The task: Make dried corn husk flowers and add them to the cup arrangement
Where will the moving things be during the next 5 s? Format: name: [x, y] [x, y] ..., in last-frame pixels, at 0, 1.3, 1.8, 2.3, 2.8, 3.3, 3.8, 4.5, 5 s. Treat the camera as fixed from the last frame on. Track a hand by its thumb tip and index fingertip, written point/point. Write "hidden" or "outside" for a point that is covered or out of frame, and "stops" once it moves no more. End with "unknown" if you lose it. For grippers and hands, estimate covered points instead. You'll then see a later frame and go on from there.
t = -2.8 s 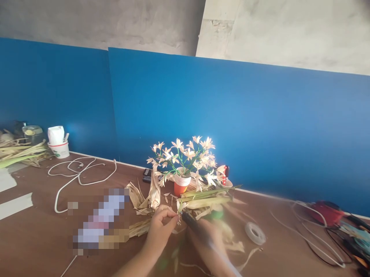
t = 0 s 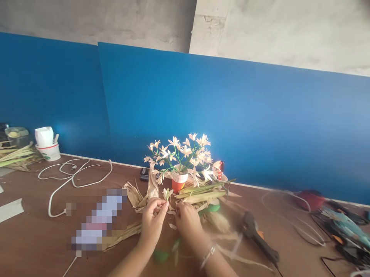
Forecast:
black hot glue gun: [254, 233] [254, 233] [254, 233] [254, 233] [254, 233] [249, 224] [256, 221] [196, 200] [193, 198]
small corn husk flower: [168, 195] [174, 203] [174, 203] [175, 203] [177, 201] [175, 201] [174, 199] [180, 209] [179, 208]
left hand: [167, 203]/[167, 206] [171, 209]/[173, 211] [172, 211]/[174, 213] [172, 211]/[174, 213] [171, 207]/[172, 210] [171, 207]/[172, 212] [171, 207]/[172, 211] [176, 214]/[179, 217] [176, 214]/[178, 215]
right hand: [181, 213]/[175, 213] [181, 203]/[178, 207] [181, 203]/[178, 208] [182, 202]/[177, 202] [188, 201]/[181, 194] [249, 223]/[244, 224] [249, 225]/[251, 223] [186, 206]/[190, 205] [183, 203]/[186, 202]

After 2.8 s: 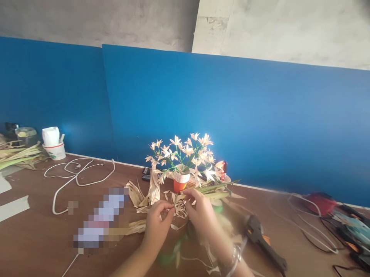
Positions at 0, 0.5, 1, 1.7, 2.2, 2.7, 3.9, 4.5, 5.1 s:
black hot glue gun: [259, 237] [253, 227] [261, 224] [198, 200] [194, 198] [196, 197] [187, 217] stops
small corn husk flower: [178, 202] [176, 201] [175, 199] [181, 209] [180, 208] [183, 209] [174, 197] stops
left hand: [172, 207]/[174, 211] [172, 207]/[173, 212] [173, 207]/[174, 212] [178, 214]/[180, 217] [178, 214]/[180, 215] [180, 215]/[183, 219] [169, 207]/[171, 212] stops
right hand: [189, 201]/[182, 194] [254, 226]/[249, 227] [254, 229]/[256, 227] [187, 206]/[191, 205] [185, 204]/[188, 203] [187, 202]/[189, 201] [188, 222]/[187, 224] stops

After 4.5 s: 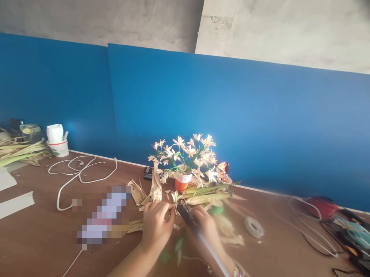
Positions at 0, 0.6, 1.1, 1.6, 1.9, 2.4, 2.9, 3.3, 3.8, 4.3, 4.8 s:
black hot glue gun: [188, 216] [188, 217] [187, 216] [187, 216] [188, 216] [213, 223] [258, 237] stops
small corn husk flower: [175, 198] [175, 197] [175, 197] [175, 198] [174, 197] [182, 204] [166, 189] [166, 190] [167, 192] [172, 196] [172, 196]
left hand: [171, 207]/[173, 212] [172, 207]/[174, 213] [172, 207]/[174, 213] [171, 207]/[173, 212] [171, 206]/[173, 211] [175, 210]/[178, 215] [165, 200]/[167, 201] [165, 200]/[167, 202] [166, 200]/[168, 203] [169, 204]/[172, 208] [170, 206]/[173, 209]
right hand: [190, 223]/[190, 225] [190, 224]/[189, 225] [190, 224]/[188, 225] [190, 224]/[191, 227] [189, 223]/[190, 226] [210, 237]/[210, 234] [269, 250]/[260, 234] [188, 218]/[179, 221] [181, 209]/[175, 211] [179, 197]/[178, 199] [178, 197]/[177, 199]

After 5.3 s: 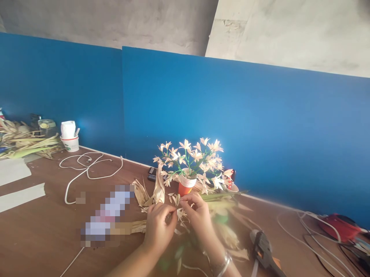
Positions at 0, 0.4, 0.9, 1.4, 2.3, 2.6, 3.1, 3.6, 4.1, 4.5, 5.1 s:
black hot glue gun: [265, 252] [265, 252] [265, 252] [265, 252] [265, 252] [265, 252] [265, 252] [265, 253] [264, 254] [267, 255] [192, 225]
small corn husk flower: [176, 200] [174, 198] [180, 202] [179, 204] [177, 202] [177, 202] [178, 202] [168, 193] [176, 196] [178, 201] [179, 202]
left hand: [174, 211]/[177, 215] [171, 206]/[173, 210] [174, 210]/[177, 215] [178, 211]/[179, 215] [173, 209]/[177, 214] [173, 210]/[177, 215] [173, 208]/[176, 211] [170, 200]/[170, 204] [177, 204]/[176, 207] [172, 208]/[175, 210] [173, 208]/[175, 212]
right hand: [182, 201]/[181, 203] [186, 196]/[185, 196] [185, 197]/[189, 210] [185, 200]/[189, 210] [182, 208]/[186, 217] [182, 207]/[186, 217] [184, 199]/[184, 214] [230, 225]/[234, 239] outside/[280, 265] [281, 276]/[273, 261] [191, 234]/[193, 241]

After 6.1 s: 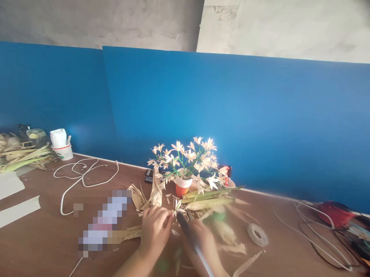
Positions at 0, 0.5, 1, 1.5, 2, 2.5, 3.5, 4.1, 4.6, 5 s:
black hot glue gun: [186, 227] [186, 227] [186, 227] [186, 227] [206, 206] [264, 242] [257, 240] stops
small corn husk flower: [177, 206] [178, 207] [178, 206] [176, 204] [183, 216] [172, 201] [173, 201] stops
left hand: [170, 212]/[173, 217] [171, 213]/[174, 217] [171, 213]/[174, 217] [170, 211]/[172, 213] [177, 219]/[179, 225] [167, 209]/[168, 211] [166, 209]/[169, 212] stops
right hand: [187, 235]/[184, 238] [188, 235]/[185, 238] [187, 233]/[182, 233] [182, 230]/[183, 237] [198, 217]/[202, 228] [266, 257]/[259, 242] [179, 229]/[175, 231] [184, 205]/[184, 203] [186, 205]/[185, 201] [183, 204]/[183, 204]

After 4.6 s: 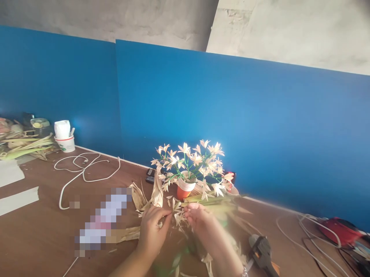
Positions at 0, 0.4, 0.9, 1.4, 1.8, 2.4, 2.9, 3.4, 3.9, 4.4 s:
small corn husk flower: [176, 207] [177, 207] [175, 205] [177, 208] [177, 208] [176, 216] [178, 218] [179, 213] [185, 216] [197, 206]
left hand: [169, 213]/[171, 217] [169, 214]/[172, 217] [169, 213]/[171, 216] [170, 216]/[173, 219] [171, 215]/[173, 219] [169, 217]/[173, 220] [170, 217]/[175, 221] [172, 215]/[175, 219] [178, 219]/[180, 223] [191, 216]/[193, 203]
right hand: [190, 210]/[189, 206] [187, 209]/[186, 209] [183, 217]/[176, 219] [185, 215]/[177, 218] [185, 215]/[178, 217] [185, 213]/[180, 215] [187, 214]/[182, 216] [189, 210]/[185, 205] [191, 211]/[187, 213] [203, 203]/[200, 210]

